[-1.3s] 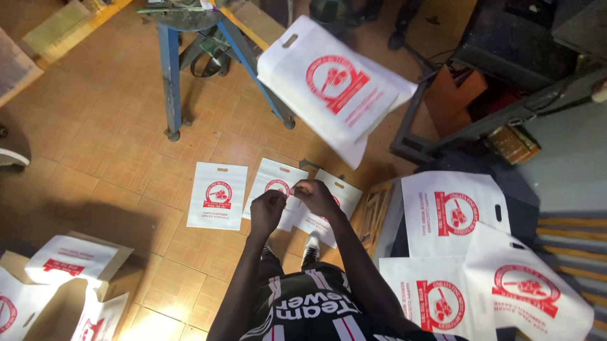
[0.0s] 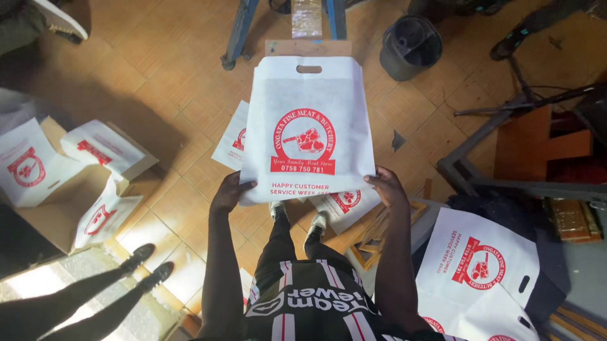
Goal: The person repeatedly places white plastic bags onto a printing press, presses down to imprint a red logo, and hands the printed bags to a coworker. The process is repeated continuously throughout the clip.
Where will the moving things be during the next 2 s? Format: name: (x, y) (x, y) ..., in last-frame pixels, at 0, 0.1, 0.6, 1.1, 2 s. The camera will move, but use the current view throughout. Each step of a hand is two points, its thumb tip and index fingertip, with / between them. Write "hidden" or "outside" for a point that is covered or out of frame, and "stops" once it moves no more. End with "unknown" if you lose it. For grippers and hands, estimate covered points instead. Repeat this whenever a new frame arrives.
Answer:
white bag with red logo: (306, 130) (308, 142) (308, 151) (306, 169) outside
left hand: (262, 184)/(259, 174) (260, 203)/(259, 193) (260, 174)/(260, 166) (263, 171)/(261, 167) outside
right hand: (363, 177)/(366, 172) (362, 195)/(366, 187) (357, 165)/(360, 161) (359, 178)/(363, 177) (163, 271)/(139, 259)

